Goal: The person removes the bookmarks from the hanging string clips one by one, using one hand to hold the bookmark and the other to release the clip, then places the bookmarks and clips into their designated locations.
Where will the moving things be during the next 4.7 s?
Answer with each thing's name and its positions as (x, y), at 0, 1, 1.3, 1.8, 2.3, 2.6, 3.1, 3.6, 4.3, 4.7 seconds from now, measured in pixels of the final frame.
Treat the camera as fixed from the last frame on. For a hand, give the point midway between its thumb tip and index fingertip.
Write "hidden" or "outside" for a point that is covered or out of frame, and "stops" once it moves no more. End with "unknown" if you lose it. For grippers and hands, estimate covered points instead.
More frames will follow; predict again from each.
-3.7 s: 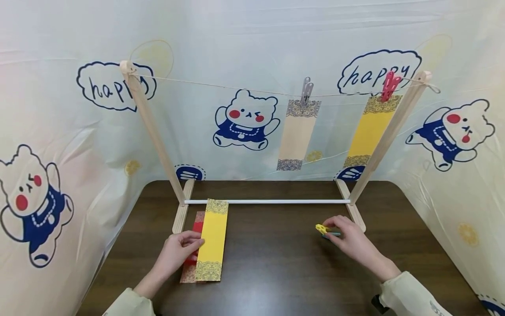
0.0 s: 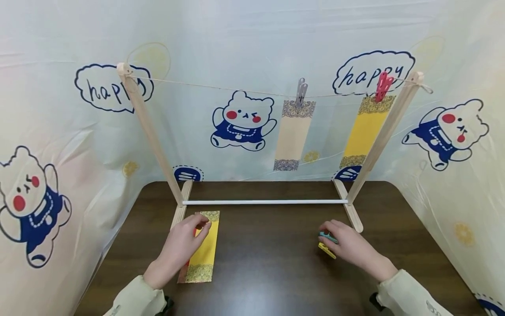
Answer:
left hand: (202, 227) (216, 213) (222, 208) (234, 197) (245, 184) (254, 174) (265, 160) (269, 149) (276, 145) (278, 146)
right hand: (312, 237) (307, 213) (306, 206) (308, 192) (310, 176) (311, 161) (308, 133) (308, 92) (296, 81) (295, 80)

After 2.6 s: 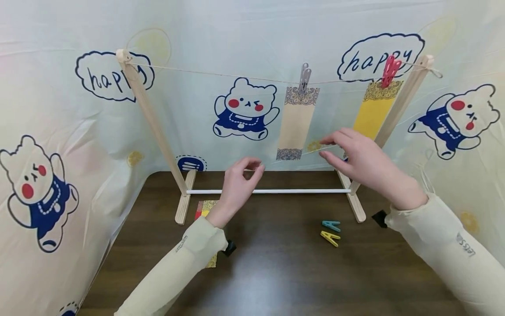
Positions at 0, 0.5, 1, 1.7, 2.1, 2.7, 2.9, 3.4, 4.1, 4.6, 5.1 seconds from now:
cream bookmark with patterned ends: (297, 125) (297, 125) (297, 125) (297, 126) (298, 128) (297, 127) (297, 127) (297, 127) (296, 130) (291, 137) (284, 145)
gray clothespin: (305, 77) (305, 77) (305, 77) (305, 78) (304, 78) (304, 77) (304, 75) (304, 70) (304, 65) (307, 65) (313, 76)
left hand: (256, 164) (268, 150) (272, 139) (278, 134) (280, 136) (279, 136) (279, 134) (280, 134) (278, 138) (274, 144) (267, 153)
right hand: (314, 151) (311, 122) (311, 79) (299, 68) (298, 67) (298, 68) (300, 63) (300, 57) (301, 51) (304, 52) (312, 66)

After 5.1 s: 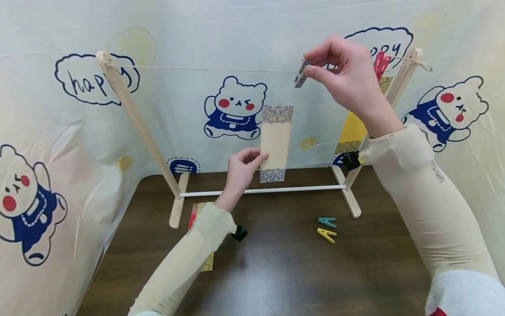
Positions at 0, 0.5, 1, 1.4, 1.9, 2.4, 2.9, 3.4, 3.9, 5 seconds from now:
cream bookmark with patterned ends: (275, 144) (272, 153) (273, 162) (273, 170) (268, 178) (268, 184) (261, 186) (258, 188) (253, 190) (246, 201)
gray clothespin: (301, 74) (307, 93) (310, 111) (308, 125) (307, 140) (306, 150) (304, 155) (309, 158) (313, 163) (313, 188)
left hand: (259, 153) (256, 161) (256, 170) (257, 177) (252, 186) (251, 192) (246, 194) (243, 197) (238, 200) (228, 210)
right hand: (300, 63) (304, 87) (306, 106) (302, 121) (301, 136) (299, 145) (303, 155) (307, 158) (308, 166) (311, 191)

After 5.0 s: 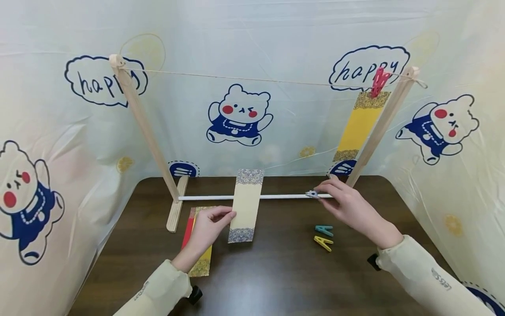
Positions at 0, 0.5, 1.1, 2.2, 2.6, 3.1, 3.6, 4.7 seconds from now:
cream bookmark with patterned ends: (246, 205) (240, 212) (231, 218) (216, 234) (213, 237) (214, 236) (213, 236) (209, 225)
gray clothespin: (313, 194) (315, 207) (311, 223) (309, 241) (308, 244) (308, 248) (310, 247) (312, 249)
left hand: (228, 213) (219, 219) (209, 225) (194, 237) (191, 241) (189, 240) (188, 241) (187, 236)
right hand: (311, 197) (312, 209) (307, 226) (305, 244) (304, 248) (303, 251) (306, 252) (308, 239)

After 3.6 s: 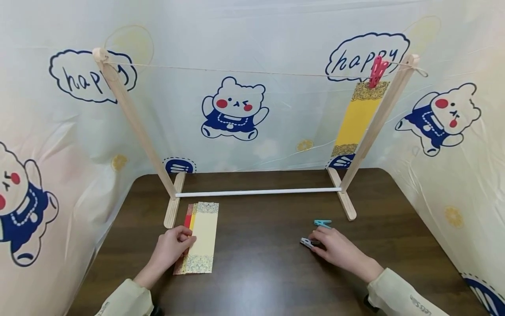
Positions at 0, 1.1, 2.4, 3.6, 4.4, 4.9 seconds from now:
left hand: (185, 238) (183, 234) (226, 186) (272, 155) (304, 144) (326, 141)
right hand: (303, 247) (306, 234) (325, 194) (370, 122) (387, 64) (379, 56)

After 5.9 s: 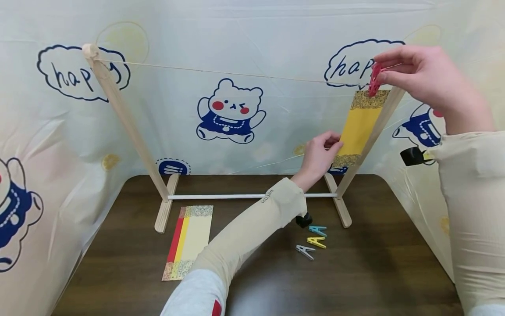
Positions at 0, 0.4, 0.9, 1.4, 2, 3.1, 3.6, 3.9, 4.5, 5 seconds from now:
yellow bookmark with patterned ends: (359, 130) (353, 129) (352, 131) (347, 133) (337, 145) (317, 163) (308, 170) (303, 178) (286, 190) (271, 195)
red clothespin: (376, 80) (373, 79) (375, 74) (381, 63) (386, 90) (367, 130) (358, 146) (353, 153) (341, 165) (335, 182)
left hand: (337, 140) (330, 138) (330, 142) (326, 144) (316, 155) (297, 173) (288, 180) (282, 187) (268, 199) (253, 205)
right hand: (371, 67) (371, 63) (377, 61) (391, 45) (391, 78) (363, 122) (355, 137) (349, 145) (340, 161) (332, 182)

